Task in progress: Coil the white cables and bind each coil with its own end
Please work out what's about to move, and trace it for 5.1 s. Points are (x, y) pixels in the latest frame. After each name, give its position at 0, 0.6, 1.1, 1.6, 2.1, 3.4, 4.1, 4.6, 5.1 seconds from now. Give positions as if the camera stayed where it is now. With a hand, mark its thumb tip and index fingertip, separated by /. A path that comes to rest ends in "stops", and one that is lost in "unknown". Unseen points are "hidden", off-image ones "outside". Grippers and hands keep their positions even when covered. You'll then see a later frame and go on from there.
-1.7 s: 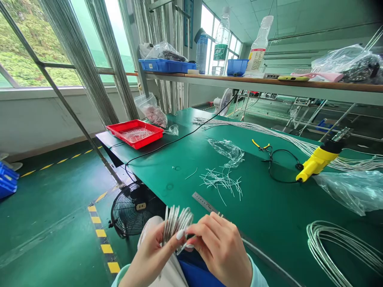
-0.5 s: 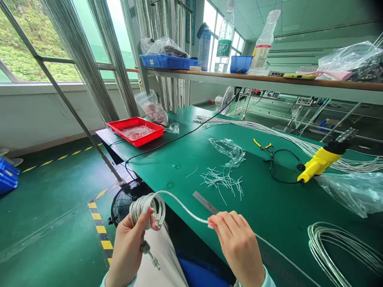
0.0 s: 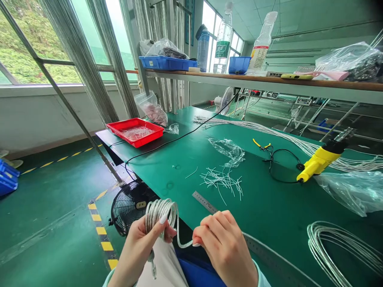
silvery white cable: (162, 215) (178, 226) (164, 217) (155, 214) (169, 220) (183, 230) (186, 231) (186, 239) (189, 242)
left hand: (169, 214)/(171, 232) (183, 227)/(185, 243) (157, 212)/(154, 234) (165, 215)/(163, 234) (182, 225)/(180, 234) (179, 220)/(179, 245) (181, 226)/(185, 250) (178, 228)/(182, 244) (181, 229)/(185, 234)
right hand: (199, 225)/(198, 240) (186, 230)/(192, 222) (205, 210)/(205, 208) (196, 233)/(196, 235) (180, 254)/(186, 253) (210, 206)/(204, 212) (204, 207)/(196, 209) (190, 231)/(187, 200) (190, 220)/(181, 221)

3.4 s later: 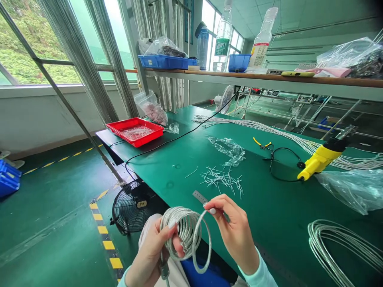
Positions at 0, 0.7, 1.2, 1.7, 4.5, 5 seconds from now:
silvery white cable: (183, 230) (186, 230) (186, 238) (189, 241) (172, 260) (176, 255)
left hand: (179, 220)/(179, 245) (181, 225)/(185, 250) (177, 228)/(182, 243) (181, 228)/(184, 233) unknown
right hand: (210, 205)/(203, 211) (204, 206)/(196, 208) (190, 230)/(187, 199) (190, 220)/(181, 220) outside/(165, 285) unknown

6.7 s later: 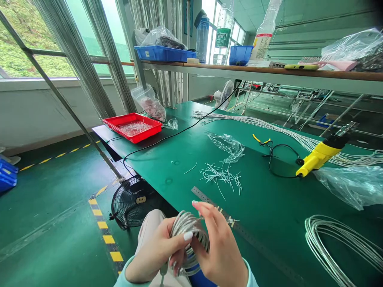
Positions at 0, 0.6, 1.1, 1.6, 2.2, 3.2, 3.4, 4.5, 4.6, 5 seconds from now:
silvery white cable: (189, 238) (188, 235) (189, 241) (192, 240) (190, 244) (169, 232) (160, 213) (183, 230) (186, 234) (194, 243)
left hand: (195, 231)/(188, 238) (202, 240)/(195, 251) (195, 256)/(204, 257) (200, 260)/(212, 254) (205, 283)/(211, 271) (152, 219)/(151, 237) (150, 206)/(152, 217) (195, 224)/(190, 252) (202, 233)/(197, 256) (195, 230)/(211, 247)
right hand: (198, 239)/(191, 205) (190, 254)/(192, 211) (190, 261)/(191, 221) (179, 265)/(194, 218) (179, 268)/(191, 222) (213, 215)/(208, 206) (216, 215)/(210, 212) (173, 267)/(189, 204) (177, 269)/(182, 212) (182, 272)/(189, 223)

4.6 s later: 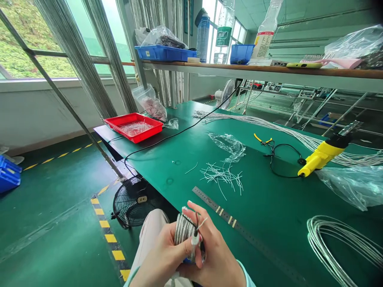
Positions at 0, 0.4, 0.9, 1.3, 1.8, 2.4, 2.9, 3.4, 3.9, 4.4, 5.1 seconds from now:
silvery white cable: (187, 234) (195, 243) (202, 235) (199, 241) (198, 240) (196, 236) (195, 236) (195, 235) (196, 231) (197, 231) (191, 232)
left hand: (203, 234)/(198, 256) (196, 230)/(212, 247) (187, 221)/(195, 229) (192, 229)/(202, 210) (189, 226)/(197, 208) (198, 230)/(200, 212) (196, 237)/(198, 208) (199, 241)/(201, 211) (188, 221)/(192, 204) (189, 221)/(195, 205) (189, 232)/(187, 212)
right hand: (177, 269)/(183, 212) (183, 272)/(190, 223) (185, 257)/(199, 219) (185, 273)/(192, 220) (194, 256)/(193, 221) (184, 261)/(192, 218) (189, 267)/(192, 218) (193, 260)/(192, 221) (197, 249)/(200, 216) (199, 243)/(203, 213) (188, 256)/(195, 214)

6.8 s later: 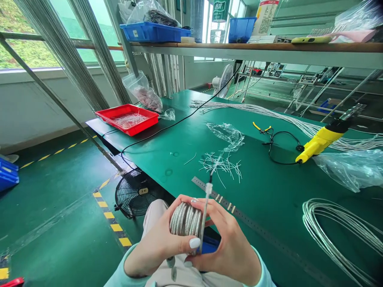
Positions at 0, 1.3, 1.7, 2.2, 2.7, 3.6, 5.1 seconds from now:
silvery white cable: (186, 222) (186, 224) (184, 221) (183, 219) (182, 224) (183, 225) (190, 229)
left hand: (200, 242)/(196, 209) (191, 232)/(191, 198) (200, 238)/(194, 199) (196, 222)/(194, 196) (191, 245)/(193, 199) (201, 239)/(196, 210) (205, 245)/(202, 205)
right hand: (187, 260)/(189, 204) (184, 271)/(195, 202) (189, 267)/(193, 195) (178, 258)/(188, 197) (187, 257)/(191, 203) (179, 265)/(185, 207) (184, 255)/(187, 214)

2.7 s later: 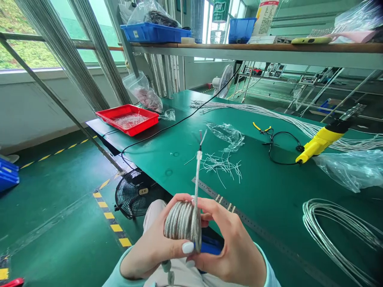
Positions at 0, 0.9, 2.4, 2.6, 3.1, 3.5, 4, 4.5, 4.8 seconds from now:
silvery white cable: (183, 224) (184, 225) (191, 229) (192, 231) (190, 231) (189, 221) (180, 207) (175, 211) (200, 231)
left hand: (192, 245)/(193, 199) (201, 239)/(196, 210) (205, 245)/(203, 205) (204, 246)/(201, 206) (208, 260)/(204, 205) (208, 228)/(200, 203) (179, 191)/(183, 184) (177, 206)/(173, 178) (201, 250)/(197, 197)
right hand: (188, 257)/(191, 203) (180, 265)/(186, 207) (184, 255)/(187, 214) (186, 257)/(192, 212) (175, 272)/(186, 213) (167, 275)/(185, 195) (192, 235)/(200, 189) (200, 247)/(202, 196) (199, 248)/(193, 196)

